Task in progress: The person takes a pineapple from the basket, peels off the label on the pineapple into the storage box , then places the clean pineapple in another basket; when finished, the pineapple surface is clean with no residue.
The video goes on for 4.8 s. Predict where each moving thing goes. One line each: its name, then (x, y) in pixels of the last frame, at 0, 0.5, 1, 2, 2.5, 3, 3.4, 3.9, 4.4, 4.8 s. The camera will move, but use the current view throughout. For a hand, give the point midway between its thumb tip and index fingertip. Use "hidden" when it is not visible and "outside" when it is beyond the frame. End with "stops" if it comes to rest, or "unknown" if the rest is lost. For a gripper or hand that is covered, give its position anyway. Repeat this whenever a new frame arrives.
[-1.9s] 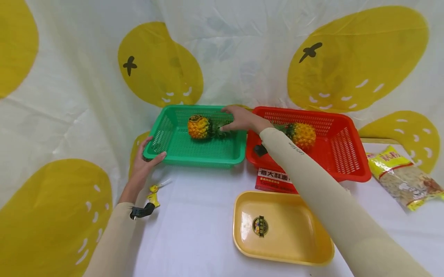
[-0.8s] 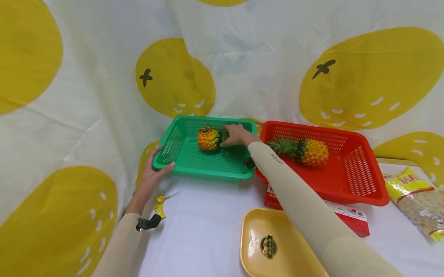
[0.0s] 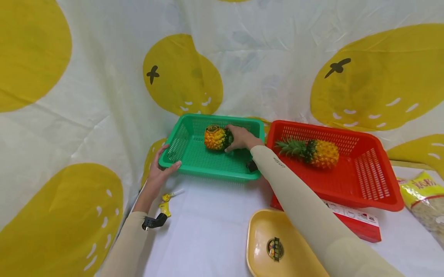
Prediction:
small yellow pineapple: (220, 138) (219, 141) (218, 142) (215, 135) (208, 142) (200, 166) (197, 187) (201, 199) (202, 208) (202, 211)
round black and gold label: (212, 129) (212, 129) (212, 129) (205, 124) (196, 130) (187, 154) (183, 175) (188, 188) (190, 198) (190, 201)
right hand: (229, 139) (228, 141) (227, 141) (222, 135) (215, 142) (208, 165) (205, 186) (209, 198) (211, 208) (212, 211)

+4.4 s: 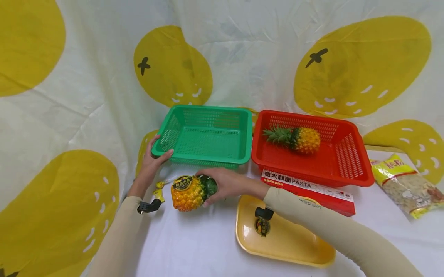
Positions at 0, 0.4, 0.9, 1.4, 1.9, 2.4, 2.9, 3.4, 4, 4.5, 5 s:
small yellow pineapple: (194, 192) (194, 195) (195, 198) (194, 199) (195, 199) (195, 200) (195, 199) (195, 200) (194, 199) (195, 199) (194, 203)
round black and gold label: (182, 183) (183, 187) (182, 190) (183, 191) stops
left hand: (168, 143) (169, 142) (169, 142) (168, 143) (165, 143) (153, 156) (166, 169) (192, 188) (197, 198) stops
right hand: (203, 192) (204, 195) (204, 197) (203, 199) (203, 199) (204, 199) (204, 199) (204, 200) (205, 200) (200, 186) (192, 191)

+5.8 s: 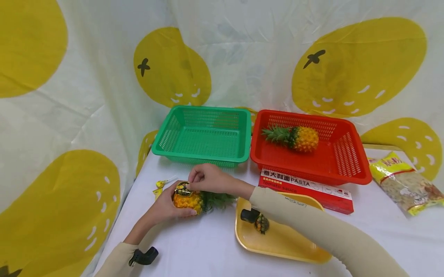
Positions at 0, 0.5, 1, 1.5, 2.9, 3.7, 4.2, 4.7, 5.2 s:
round black and gold label: (184, 190) (206, 183) (232, 191) (251, 209) (259, 236) stops
right hand: (193, 188) (214, 180) (241, 188) (260, 207) (267, 230) (258, 221) (224, 204) (206, 192) (199, 194)

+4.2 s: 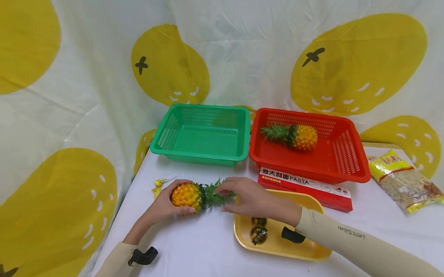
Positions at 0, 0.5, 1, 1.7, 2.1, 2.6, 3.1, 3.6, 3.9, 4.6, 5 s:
small yellow pineapple: (194, 196) (194, 197) (192, 196) (192, 197) (193, 200) (193, 200) (193, 201) (193, 201) (193, 201) (192, 200) (191, 186)
left hand: (196, 196) (196, 196) (195, 196) (196, 196) (189, 188) (162, 153) (161, 140) (165, 140) stops
right hand: (223, 203) (204, 191) (197, 193) (198, 202) (198, 203) (198, 203) (198, 204) (198, 204) (198, 205) (199, 203) (196, 190)

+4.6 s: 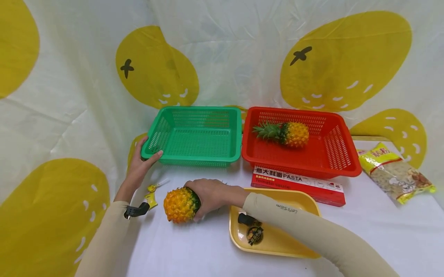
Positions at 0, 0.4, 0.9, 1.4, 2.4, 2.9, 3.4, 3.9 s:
small yellow pineapple: (186, 204) (184, 190) (203, 169) (237, 143) (272, 133) (270, 141) (268, 146) (269, 146)
right hand: (193, 207) (190, 194) (208, 172) (242, 145) (277, 135) (275, 142) (274, 146) (275, 147)

